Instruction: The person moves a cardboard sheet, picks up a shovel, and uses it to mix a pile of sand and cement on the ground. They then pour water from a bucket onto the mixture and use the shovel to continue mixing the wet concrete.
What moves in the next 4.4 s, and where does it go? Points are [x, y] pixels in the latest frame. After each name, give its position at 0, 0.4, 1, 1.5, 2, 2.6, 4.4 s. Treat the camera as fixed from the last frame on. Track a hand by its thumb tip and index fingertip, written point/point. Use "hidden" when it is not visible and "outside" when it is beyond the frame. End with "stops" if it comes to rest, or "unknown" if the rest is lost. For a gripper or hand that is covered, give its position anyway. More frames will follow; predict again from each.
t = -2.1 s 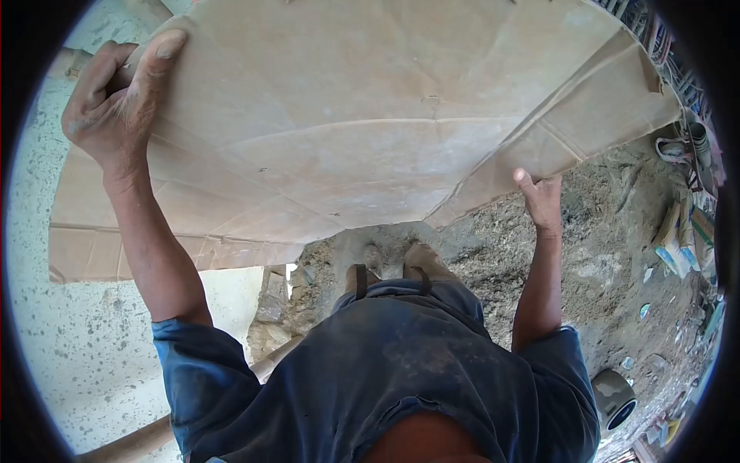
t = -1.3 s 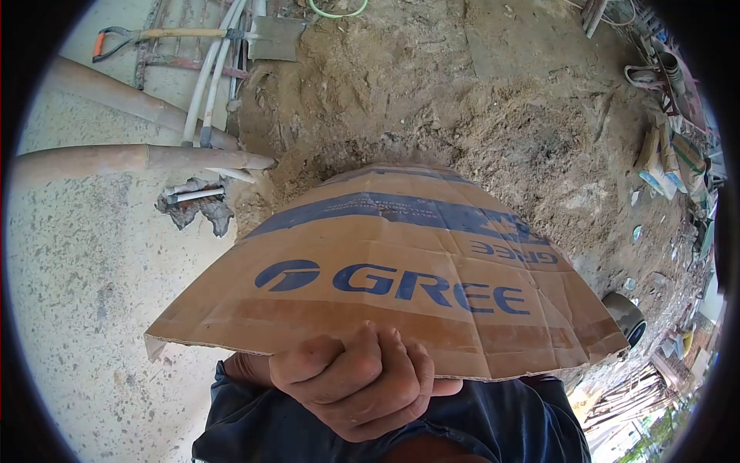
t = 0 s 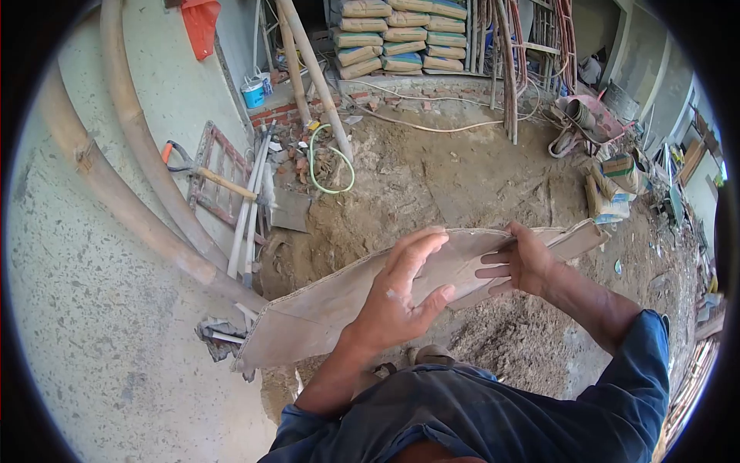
large GREE cardboard sheet: [405, 284] [396, 294] [429, 247] [485, 201] [512, 69] [470, 66] hidden
left hand: [454, 286]/[444, 236] [242, 344]/[322, 315] unknown
right hand: [506, 224]/[487, 245] [510, 237]/[489, 245] [569, 196]/[547, 187] [569, 209]/[564, 174] [603, 70]/[594, 47] [545, 45]/[533, 40] unknown

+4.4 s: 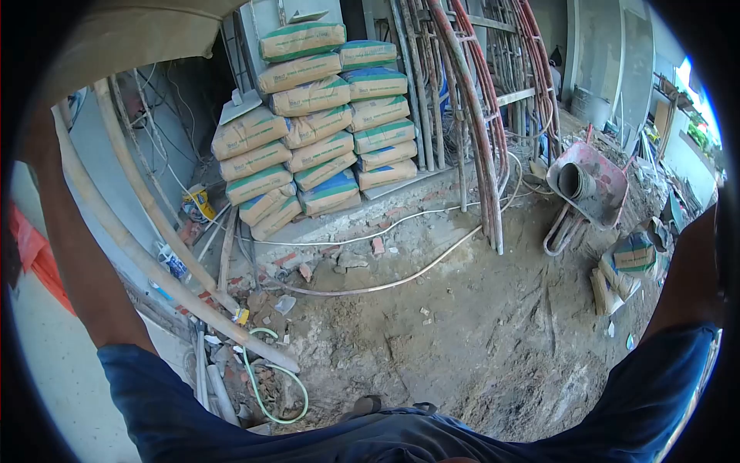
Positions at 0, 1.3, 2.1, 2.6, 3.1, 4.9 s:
large GREE cardboard sheet: hidden [203, 28] [234, 31] [232, 38] [277, 77] [223, 110]

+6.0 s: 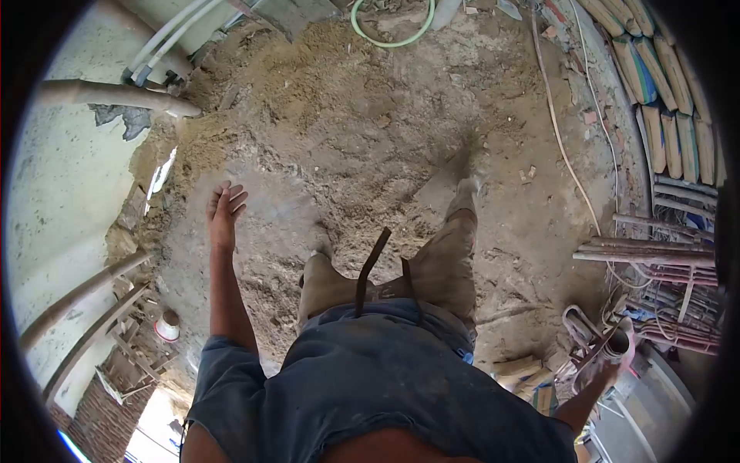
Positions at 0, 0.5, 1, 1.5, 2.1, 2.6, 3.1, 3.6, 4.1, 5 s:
left hand: [225, 184]/[232, 178] [253, 290]/[252, 287] [233, 250]/[237, 245] [170, 253]/[173, 247] [153, 288]/[156, 285] [138, 307]/[142, 305] [155, 338]/[159, 337] [161, 368]/[165, 366] [189, 424]/[191, 424] [214, 418]/[216, 416]
right hand: [617, 356]/[615, 354] [445, 306]/[445, 299] [409, 347]/[411, 343] [393, 248]/[396, 242] [245, 101]/[250, 100] [209, 171]/[217, 168] [115, 187]/[119, 185] [112, 273]/[116, 270] [122, 298]/[123, 295] [205, 432]/[207, 432]

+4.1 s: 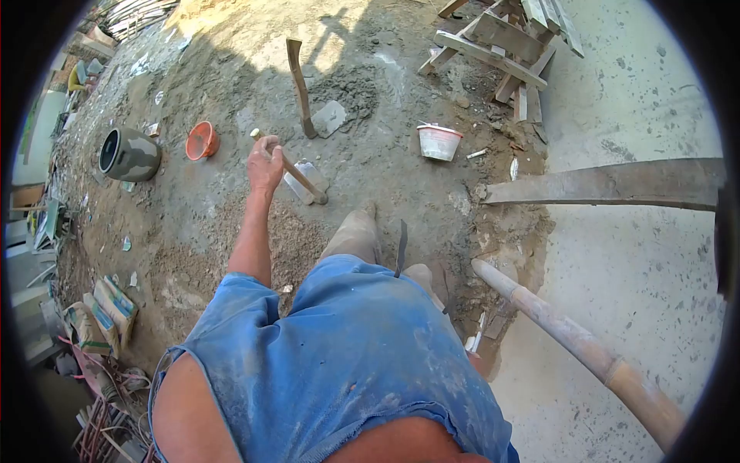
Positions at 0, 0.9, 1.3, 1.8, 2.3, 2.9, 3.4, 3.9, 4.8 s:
hoe with straight wooden handle: [298, 177] [293, 196] [295, 189] [291, 161] [300, 119] [296, 85] stops
hoe with curved wooden handle: [301, 93] [301, 100] [322, 114] [370, 120] [388, 120] stops
left hand: [281, 142]/[280, 137] [253, 177]/[256, 173] [261, 170]/[262, 172] [250, 128]/[249, 133] [266, 97]/[262, 104] [266, 44]/[257, 39] [265, 82]/[261, 81] [298, 181]/[298, 183] [292, 165]/[293, 168]
right hand: [463, 345]/[462, 347] [279, 51]/[277, 50] [324, 76]/[326, 80] [375, 84]/[382, 87] [389, 91]/[393, 92] [391, 88]/[396, 89] [389, 85]/[393, 85] [390, 85]/[394, 86] [394, 90]/[395, 91]

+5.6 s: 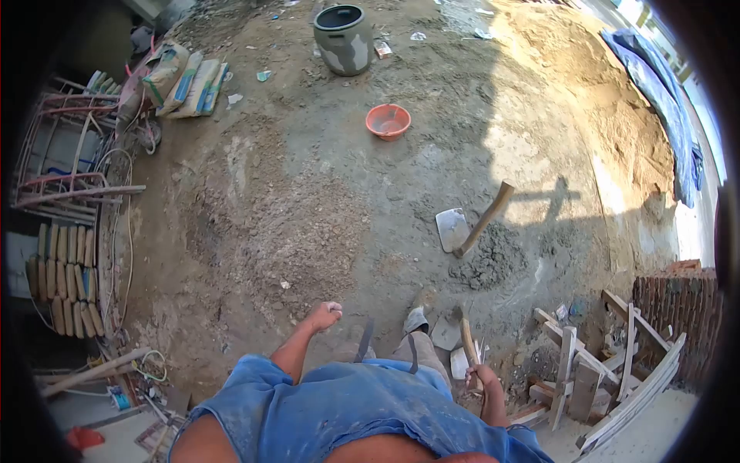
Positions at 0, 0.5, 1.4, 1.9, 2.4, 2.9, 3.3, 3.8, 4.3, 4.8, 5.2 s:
hoe with curved wooden handle: [467, 338] [395, 323] hidden hidden hidden hidden hidden [471, 352] stops
shovel with orange grip: hidden [165, 436] [165, 436] [165, 436] [165, 436] [158, 438] [123, 393] [158, 390] [244, 372] [363, 372] [389, 320]
left hand: [341, 310]/[341, 305] [261, 367]/[261, 361] [265, 450]/[268, 448] outside outside stops
right hand: [468, 367]/[468, 368] [450, 348]/[454, 349] [181, 319]/[182, 319] [178, 413]/[180, 412] [159, 443]/[159, 442] [144, 453]/[140, 451] [107, 411]/[105, 410] unknown

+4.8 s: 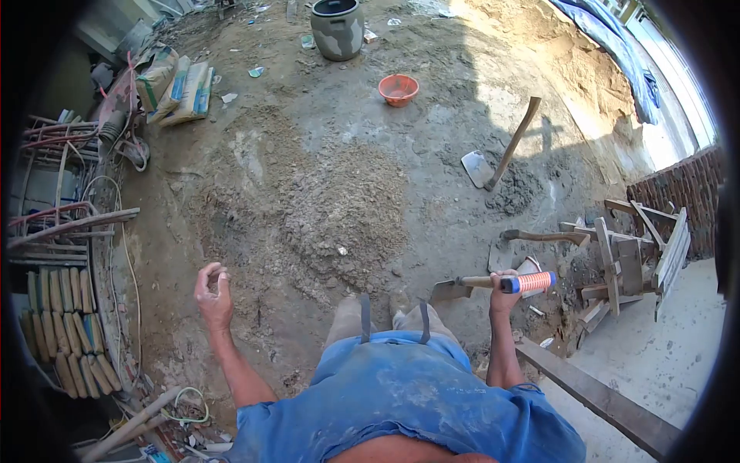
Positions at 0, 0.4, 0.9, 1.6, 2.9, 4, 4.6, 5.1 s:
shovel with orange grip: [480, 281] [486, 225] [486, 81] [432, 33] [475, 18] [482, 8] stops
left hand: [221, 273]/[217, 264] [349, 146]/[350, 143] [476, 53]/[481, 67] [459, 3]/[460, 6] outside outside outside outside
right hand: [492, 273]/[502, 272] [500, 176]/[508, 175] [498, 22]/[508, 22] [509, 11]/[509, 12] [481, 5]/[479, 7] outside [445, 10]/[442, 15] outside

